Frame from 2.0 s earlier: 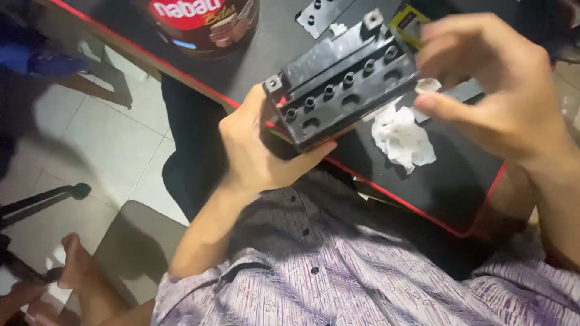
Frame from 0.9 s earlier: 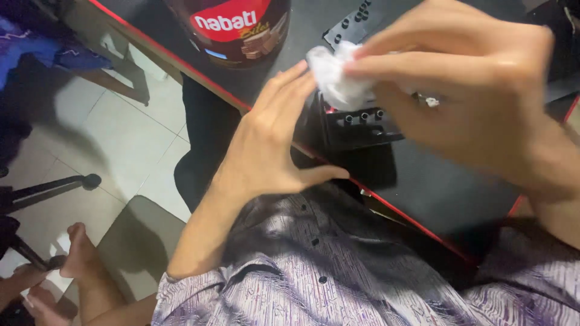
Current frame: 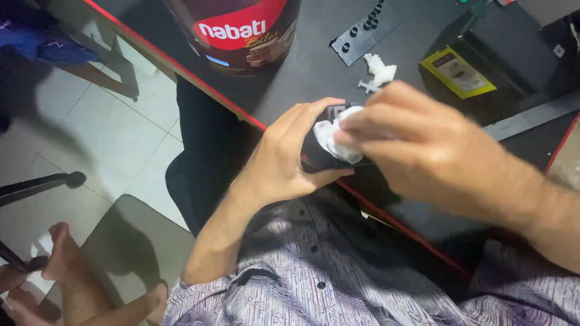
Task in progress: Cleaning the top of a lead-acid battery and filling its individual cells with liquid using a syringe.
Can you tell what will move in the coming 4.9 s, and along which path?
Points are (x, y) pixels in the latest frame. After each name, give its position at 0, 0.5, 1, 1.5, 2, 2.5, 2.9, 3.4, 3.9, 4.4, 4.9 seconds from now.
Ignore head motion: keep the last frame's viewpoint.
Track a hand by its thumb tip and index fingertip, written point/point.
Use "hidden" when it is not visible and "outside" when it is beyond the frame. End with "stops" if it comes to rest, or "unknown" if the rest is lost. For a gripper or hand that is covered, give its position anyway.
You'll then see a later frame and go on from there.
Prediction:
black lead-acid battery: (349, 140) (353, 137) (361, 133) (384, 114) (381, 105) (383, 101) (388, 105) (377, 99) (372, 93) (379, 104) (378, 113)
large crumpled white tissue: (339, 136) (364, 130) (335, 143) (446, 133) (440, 113) (434, 111) (441, 123) (384, 136) (371, 113) (384, 146) (453, 102)
left hand: (355, 172)/(340, 104) (354, 168)/(342, 106) (353, 168)/(343, 105) (364, 152)/(330, 85) (351, 121)/(329, 76) (349, 103)/(332, 79) (354, 91)/(345, 77) (347, 79)/(315, 93) (342, 75)/(313, 94) (349, 95)/(324, 91) (378, 114)/(330, 103)
right hand: (365, 136)/(342, 137) (389, 144)/(360, 142) (357, 139)/(334, 150) (462, 156)/(453, 136) (447, 114)/(448, 107) (428, 114)/(421, 118) (423, 126)/(427, 131) (372, 143)/(370, 135) (366, 106)/(345, 106) (381, 141)/(383, 145) (441, 89)/(448, 95)

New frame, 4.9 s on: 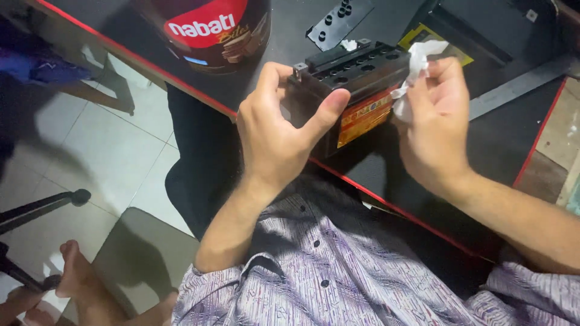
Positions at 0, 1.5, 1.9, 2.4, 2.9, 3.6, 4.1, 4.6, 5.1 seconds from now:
black lead-acid battery: (352, 98) (370, 103) (369, 99) (368, 95) (373, 93) (368, 90) stops
large crumpled white tissue: (414, 77) (412, 89) (411, 139) (447, 117) stops
small stained tissue wad: (434, 99) (434, 99) (434, 99) (437, 106) (475, 65) (412, 83) (400, 116) (390, 98) (388, 90)
left hand: (343, 96)/(302, 92) (390, 145)/(343, 36) (364, 95)/(338, 30) (341, 86)/(338, 26) (344, 89)/(345, 30) (344, 84)/(342, 28) (346, 89)/(346, 30) (348, 94)/(348, 29) (348, 98)/(351, 31)
right hand: (414, 70)/(421, 75) (414, 89)/(414, 93) (398, 132)/(402, 132) (424, 121)/(422, 95) (471, 65)/(472, 49) (403, 101)/(400, 98) (428, 148)/(391, 136) (418, 114)/(382, 110) (428, 97)/(383, 97)

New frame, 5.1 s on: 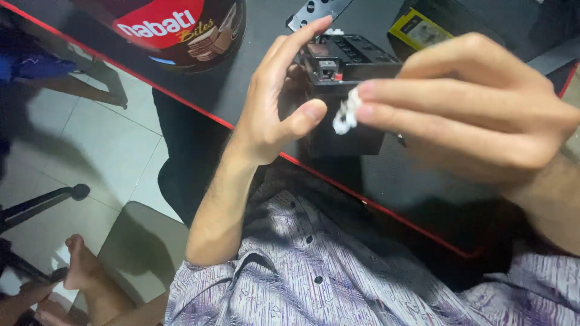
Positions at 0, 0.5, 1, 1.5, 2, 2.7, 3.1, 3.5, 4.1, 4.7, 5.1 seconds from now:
black lead-acid battery: (349, 91) (340, 89) (346, 96) (346, 101) (347, 103) (348, 97) (352, 97) (347, 95) (341, 91) (339, 93) (333, 91)
large crumpled white tissue: (428, 130) (428, 130) (428, 130) (428, 130) (428, 130) (417, 128) (462, 89) (364, 107) (366, 89) (361, 86) (344, 86)
small stained tissue wad: (348, 111) (319, 115) (312, 139) (307, 145) (317, 157) (412, 102) stops
left hand: (321, 104)/(327, 23) (317, 93)/(331, 26) (314, 91)/(327, 28) (298, 92)/(322, 28) (303, 91)/(325, 28) (309, 95)/(320, 21) (314, 94)/(323, 20) (316, 92)/(322, 20) (313, 88)/(322, 20) stops
right hand: (403, 110)/(356, 106) (361, 112)/(329, 112) (314, 154)/(323, 145) (309, 164)/(312, 147) (327, 175)/(331, 160) (422, 147)/(412, 130) (492, 111)/(511, 75) (410, 129)/(371, 106) (402, 86)/(371, 86) (404, 103)/(366, 95) (345, 126)/(337, 105)

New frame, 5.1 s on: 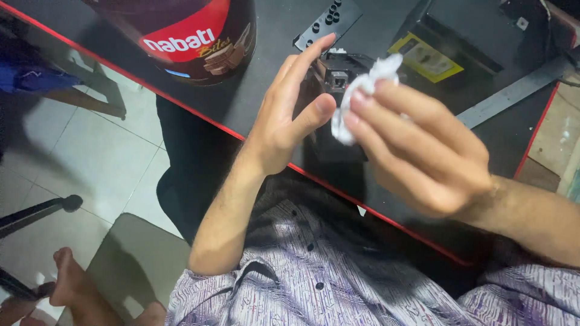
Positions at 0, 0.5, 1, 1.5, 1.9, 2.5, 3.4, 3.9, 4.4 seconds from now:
black lead-acid battery: (344, 101) (348, 103) (356, 103) (346, 104) (355, 110) (356, 102) (353, 113) (358, 131) (355, 127)
large crumpled white tissue: (362, 95) (365, 91) (339, 135) (349, 103) (403, 105) (343, 113) (343, 143) (342, 176) (340, 185)
left hand: (329, 98)/(331, 39) (318, 96)/(335, 39) (309, 86)/(329, 42) (317, 89)/(336, 45) (322, 86)/(337, 48) (314, 88)/(335, 59) (320, 29)/(351, 71) (335, 41)/(387, 91) (341, 23)/(382, 91)
right hand: (361, 132)/(352, 114) (377, 113)/(359, 107) (326, 154)/(323, 163) (349, 144)/(339, 127) (401, 125)/(387, 120) (338, 132)/(334, 132) (335, 159)/(327, 162) (351, 191)/(331, 192) (358, 209)/(335, 202)

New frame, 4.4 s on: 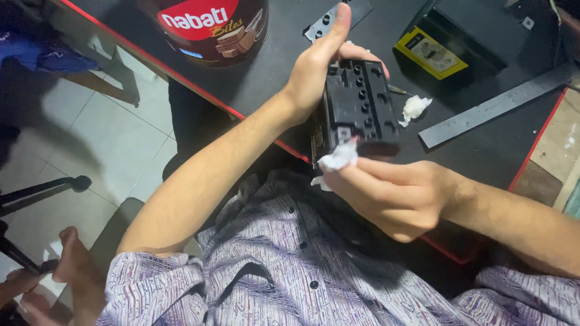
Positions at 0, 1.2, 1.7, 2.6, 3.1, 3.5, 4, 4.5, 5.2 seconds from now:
black lead-acid battery: (356, 110) (358, 105) (362, 108) (364, 106) (362, 101) (360, 99) (369, 89) (375, 87) (394, 146)
large crumpled white tissue: (336, 160) (379, 126) (375, 162) (391, 150) (415, 124) (405, 138) (424, 144) (454, 117) (450, 120)
left hand: (347, 5)/(385, 77) (341, 4)/(377, 67) (338, 5)/(376, 61) (337, 7)/(374, 60) (336, 8)/(373, 56) (333, 23)/(367, 51) (327, 19)/(384, 56) (312, 50)/(379, 54) (345, 62)/(391, 110)
right hand: (352, 187)/(331, 180) (367, 145)/(366, 150) (396, 174)/(397, 162) (395, 166)/(386, 162) (413, 127)/(418, 138) (373, 162)/(406, 129) (394, 147)/(421, 127) (443, 126)/(460, 93) (471, 101)/(463, 117)

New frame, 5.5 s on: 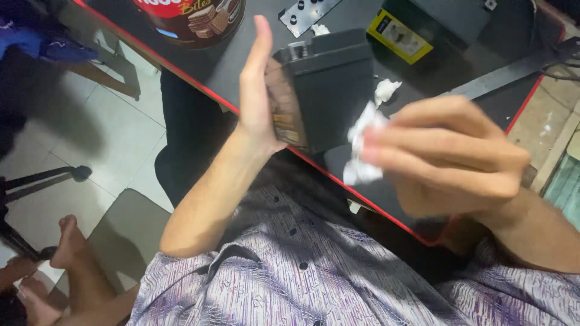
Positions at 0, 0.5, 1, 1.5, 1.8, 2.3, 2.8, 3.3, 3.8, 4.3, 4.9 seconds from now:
black lead-acid battery: (322, 91) (329, 114) (316, 113) (319, 120) (318, 124) (317, 121) (320, 117) (298, 91) (302, 95) (279, 98) (308, 97)
large crumpled white tissue: (365, 145) (374, 96) (390, 86) (367, 80) (357, 105) (365, 106) (374, 103) (374, 129) (347, 131) (370, 116) (357, 111)
left hand: (259, 16)/(329, 53) (267, 28)/(326, 70) (238, 38)/(304, 66) (250, 54)/(302, 71) (254, 59)/(306, 75) (257, 54)/(305, 72) (267, 65)/(304, 71) (267, 94)/(264, 63) (288, 101)/(274, 71) (212, 71)/(252, 64) (274, 87)/(285, 69)
right hand: (396, 137)/(361, 152) (396, 85)/(385, 85) (394, 83)/(411, 90) (368, 81)/(369, 85) (356, 112)/(345, 120) (366, 119)/(347, 128) (400, 91)/(377, 111) (395, 124)/(391, 114) (352, 141)/(338, 144) (380, 123)/(379, 98) (341, 142)/(350, 138)

